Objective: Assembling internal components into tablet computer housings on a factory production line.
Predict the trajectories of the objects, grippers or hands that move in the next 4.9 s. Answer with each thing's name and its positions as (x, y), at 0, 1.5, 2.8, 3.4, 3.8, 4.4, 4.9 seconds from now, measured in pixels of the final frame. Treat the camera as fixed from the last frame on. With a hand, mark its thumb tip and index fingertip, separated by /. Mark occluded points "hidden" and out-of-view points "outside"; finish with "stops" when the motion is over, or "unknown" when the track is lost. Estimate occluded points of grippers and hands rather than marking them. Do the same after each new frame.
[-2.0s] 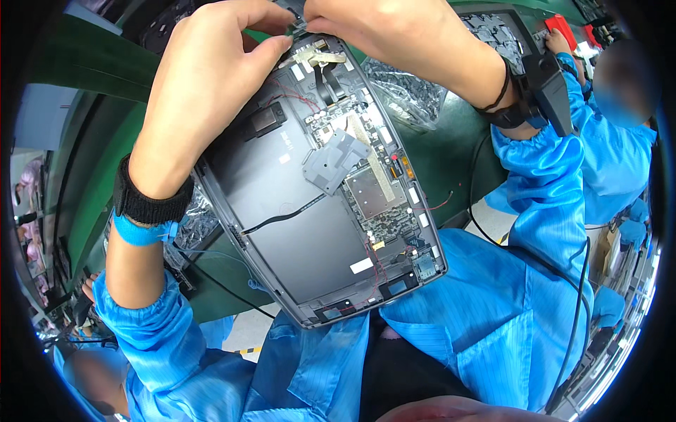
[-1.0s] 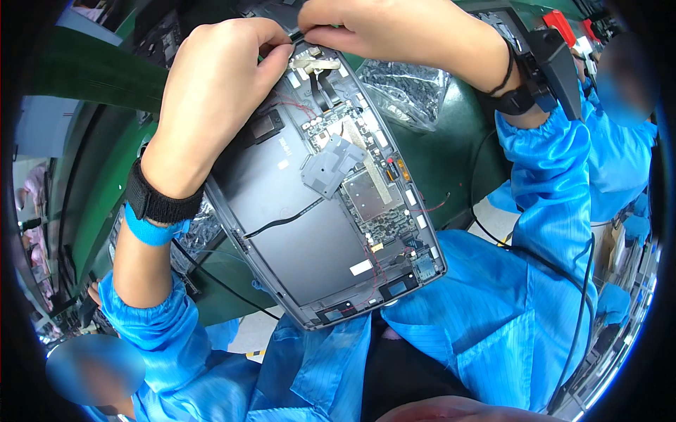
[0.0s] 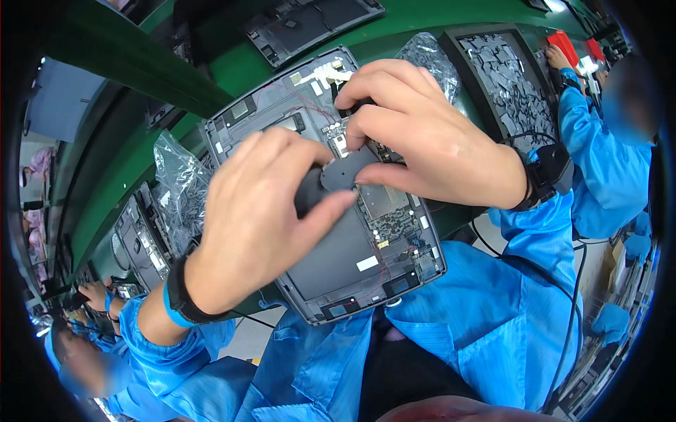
gray cover plate: (346, 171) (336, 81) (330, 73) (312, 85) (312, 115) (320, 120) (322, 121)
left hand: (328, 193)/(318, 164) (302, 68)/(290, 73) (298, 115)/(313, 53) (289, 101)/(308, 55) (297, 100)/(304, 89) (302, 100)/(309, 97) (303, 100)/(310, 93)
right hand: (379, 174)/(366, 145) (369, 113)/(357, 94) (364, 101)/(346, 74) (341, 126)/(337, 102) (351, 143)/(338, 126) (350, 57)/(346, 46) (350, 56)/(349, 48)

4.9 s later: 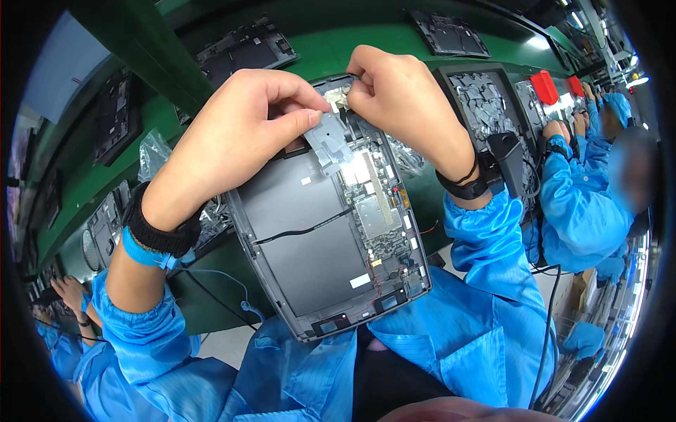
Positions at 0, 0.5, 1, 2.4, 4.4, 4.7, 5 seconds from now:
gray tablet housing with circuit board: (325, 211) (325, 211) (325, 211) (326, 201) hidden (321, 51) (321, 51)
gray tablet housing with circuit board: hidden hidden hidden hidden (112, 208) (222, 247) (300, 225)
gray cover plate: (328, 141) (336, 110) (341, 96) (363, 79) hidden hidden hidden
left hand: (315, 119)/(319, 113) (324, 85)/(322, 79) (310, 83)/(306, 74) (284, 275)/(240, 213) (41, 261)/(36, 233) (105, 184)/(139, 152) (251, 129)/(271, 119)
right hand: (359, 82)/(358, 74) (375, 148)/(359, 129) (369, 127)/(360, 110) (430, 231)/(420, 165) (431, 68)/(416, 59) (412, 106)/(406, 99) (395, 143)/(397, 136)

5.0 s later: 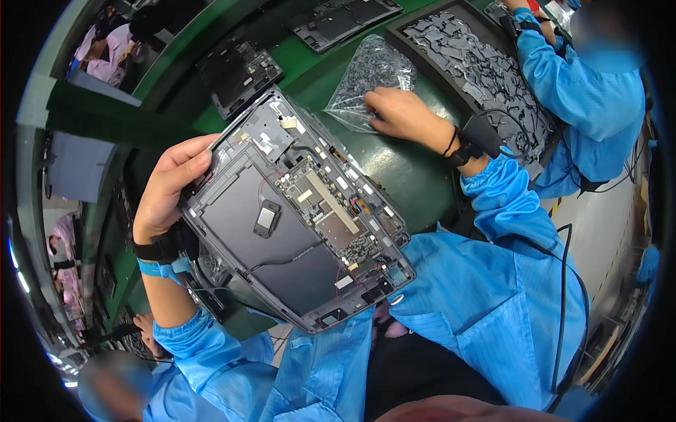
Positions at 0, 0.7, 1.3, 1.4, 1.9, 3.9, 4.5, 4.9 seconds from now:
gray tablet housing with circuit board: (296, 216) (310, 214) stops
gray cover plate: (269, 132) (285, 131) (296, 134) (302, 146) (295, 170) stops
left hand: (208, 154)/(230, 140) (271, 161)/(262, 127) (266, 169)/(274, 134) (267, 183)/(278, 150) (191, 227)/(188, 222) (225, 203)/(216, 194) (233, 205)/(226, 196) (234, 206)/(226, 188)
right hand: (375, 115)/(374, 107) (362, 119)/(361, 112) (369, 108)/(365, 106) (367, 110)/(363, 107) (363, 109)/(360, 106) (288, 104)/(276, 99) (289, 105)/(279, 96) (293, 108)/(282, 106)

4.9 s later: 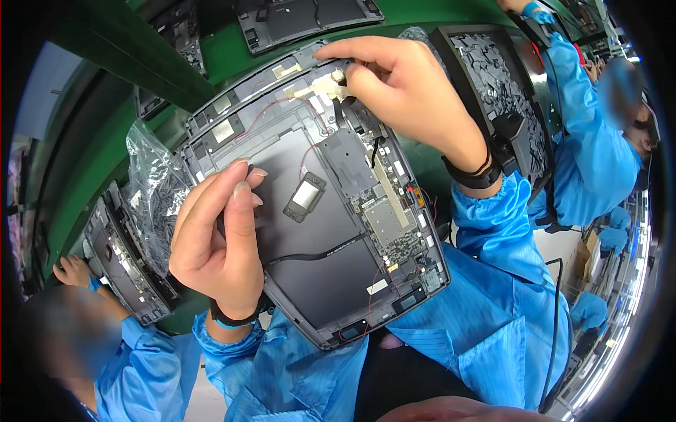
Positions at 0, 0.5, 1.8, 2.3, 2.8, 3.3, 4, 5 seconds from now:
gray cover plate: (348, 161) (348, 161) (348, 161) (348, 161) (348, 161) (348, 161) (339, 150) (328, 95)
small black plastic strip: (249, 171) (240, 170) (262, 86) (308, 71) (309, 72) (306, 70) hidden hidden
left hand: (239, 190)/(234, 162) (226, 190)/(221, 160) (245, 93)/(244, 78) (289, 79)/(286, 67) (295, 80)/(285, 76) (296, 80)/(284, 78) (300, 78)/(286, 78) (292, 87)/(289, 81)
right hand: (354, 78)/(332, 68) (362, 51)/(347, 23) (346, 37)/(328, 24) (345, 75)/(342, 70) (338, 56)/(339, 53) (323, 64)/(318, 55) (388, 200)/(382, 175) (358, 136)/(342, 108)

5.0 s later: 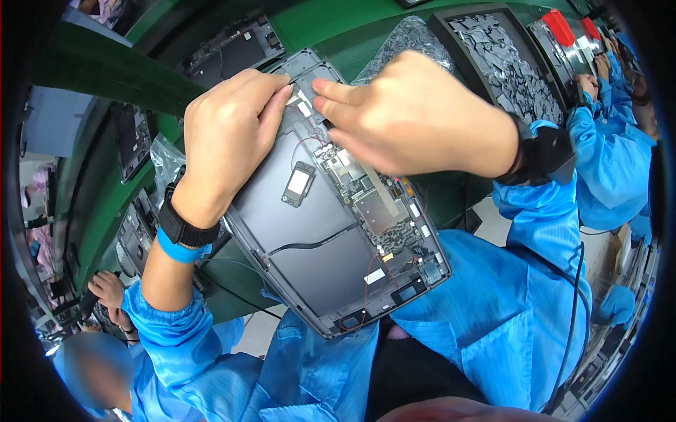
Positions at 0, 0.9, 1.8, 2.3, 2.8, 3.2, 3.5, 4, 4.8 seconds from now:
gray tablet housing with circuit board: (333, 206) (288, 225) (294, 9) (274, 16) (267, 17) stops
gray tablet housing with circuit board: (232, 53) (232, 53) (206, 70) (194, 63) (148, 76) (96, 218) (196, 245) (317, 207) (331, 200)
gray cover plate: (320, 93) (306, 84) hidden hidden hidden hidden hidden hidden hidden
gray cover plate: hidden hidden hidden hidden hidden hidden hidden (306, 98) (318, 107)
left hand: (284, 91)/(281, 86) (264, 293)/(228, 233) (170, 113)/(173, 105) (164, 78)/(170, 71) (132, 114)/(132, 110) (103, 264)/(86, 246) (150, 282)/(153, 266) (252, 246)/(222, 198) (307, 120)/(309, 83)
right hand: (348, 128)/(330, 104) (413, 217)/(393, 141) outside outside (388, 77)/(382, 72) (394, 92)/(389, 86) (393, 91)/(386, 87) (390, 96)/(390, 90) (396, 57)/(388, 47)

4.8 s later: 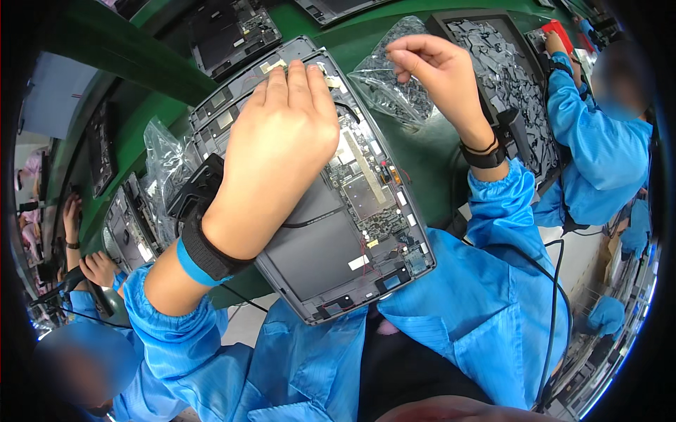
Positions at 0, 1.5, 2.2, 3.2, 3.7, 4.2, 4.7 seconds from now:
gray cover plate: (315, 97) (344, 157) stops
small black plastic strip: hidden hidden (200, 164) (290, 66) (314, 77) (300, 70) (300, 70)
left hand: (303, 109)/(307, 71) (216, 172)/(213, 177) (188, 179)/(184, 155) (279, 67)/(281, 56) (302, 82)/(299, 77) (287, 79)/(289, 65) (295, 80)/(283, 81)
right hand: (395, 55)/(388, 45) (345, 47)/(337, 40) (346, 20)/(339, 6) (335, 60)/(334, 52) (329, 71)/(322, 60) (320, 71)/(320, 62) (318, 70)/(318, 62)

